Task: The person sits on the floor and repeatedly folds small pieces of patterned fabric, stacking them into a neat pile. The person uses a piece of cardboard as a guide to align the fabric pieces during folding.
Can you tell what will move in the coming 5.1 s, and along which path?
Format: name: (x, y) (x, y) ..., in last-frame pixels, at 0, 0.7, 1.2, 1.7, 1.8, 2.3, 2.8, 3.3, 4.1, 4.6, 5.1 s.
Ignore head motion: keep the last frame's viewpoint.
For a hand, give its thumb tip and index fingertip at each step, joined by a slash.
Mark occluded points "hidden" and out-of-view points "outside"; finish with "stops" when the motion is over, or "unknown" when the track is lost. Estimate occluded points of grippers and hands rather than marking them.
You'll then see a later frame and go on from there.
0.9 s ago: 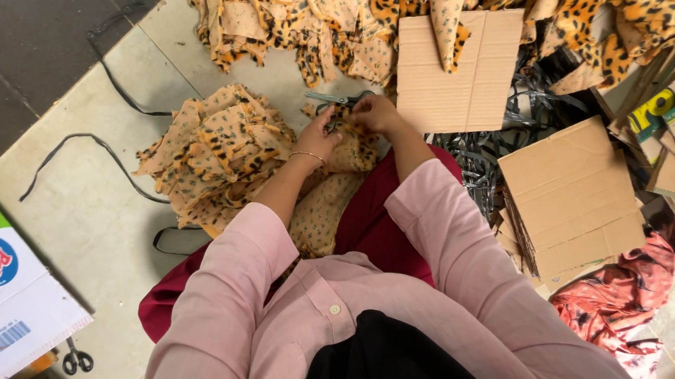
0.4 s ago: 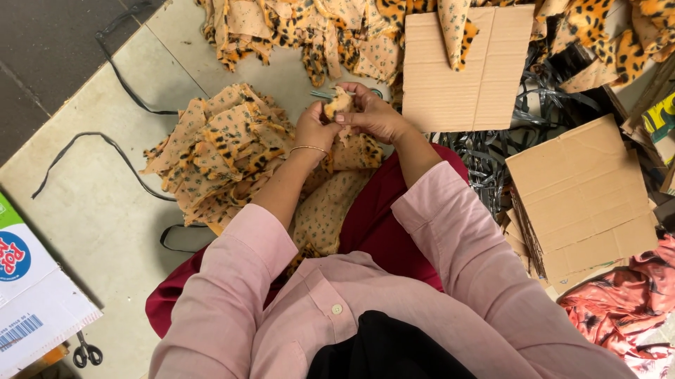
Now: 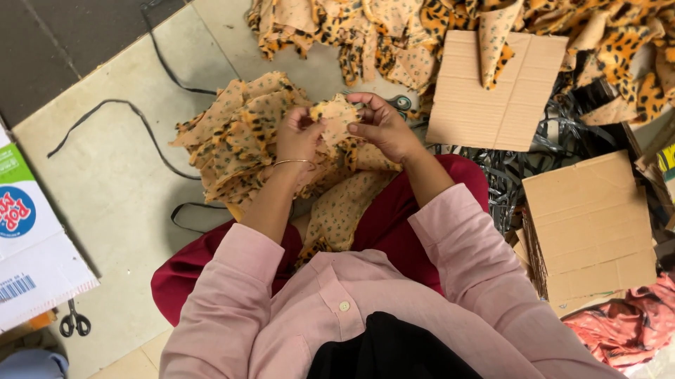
leopard-print fabric piece: (335, 118) (275, 123) hidden hidden hidden hidden hidden hidden hidden hidden hidden
leopard-print fabric piece: hidden (372, 121) (373, 114) (367, 108) (365, 105) (368, 94) (351, 94) (281, 107) (181, 162) (178, 163) (201, 142)
orange leopard-print fabric scrap: hidden hidden hidden hidden hidden hidden (343, 106) (288, 122) (199, 168) (195, 163) (202, 169)
small metal scissors: (394, 105) (394, 105) (384, 98) (378, 92) (377, 87) (377, 94) stops
left hand: (328, 119)/(318, 112) (271, 131)/(269, 117) (352, 139)/(359, 128) (357, 141)/(362, 126) (358, 140)/(364, 125) (357, 135)/(363, 119) (360, 109)/(350, 85) (301, 136)/(282, 103) (182, 141)/(172, 133) (199, 146)/(186, 132) (227, 163)/(208, 166)
right hand: (349, 129)/(350, 98) (295, 128)/(293, 118) (392, 127)/(390, 112) (372, 108)/(376, 95) (374, 106)/(377, 93) (379, 100)/(385, 99) (361, 86)/(356, 93) (289, 108)/(293, 107) (202, 167)/(200, 170) (217, 139)/(197, 137) (242, 110)/(236, 101)

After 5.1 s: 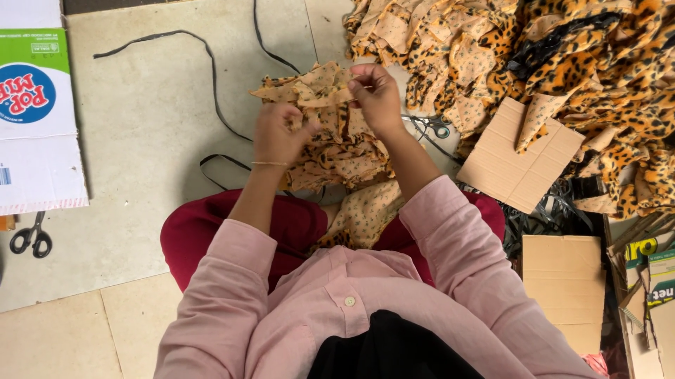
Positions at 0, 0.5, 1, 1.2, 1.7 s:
leopard-print fabric piece: (325, 93) (317, 84) (291, 89) (299, 88) hidden
orange leopard-print fabric scrap: (294, 120) (273, 101) (246, 99) (278, 78) (338, 62)
left hand: (319, 123)/(299, 119) (267, 98)/(267, 103) (239, 106)/(242, 102) (272, 71)/(271, 80) (300, 64)/(312, 65)
right hand: (350, 84)/(351, 75) (329, 65)/(327, 53) (315, 87)/(305, 73) (312, 60)/(301, 53) (350, 45)/(357, 47)

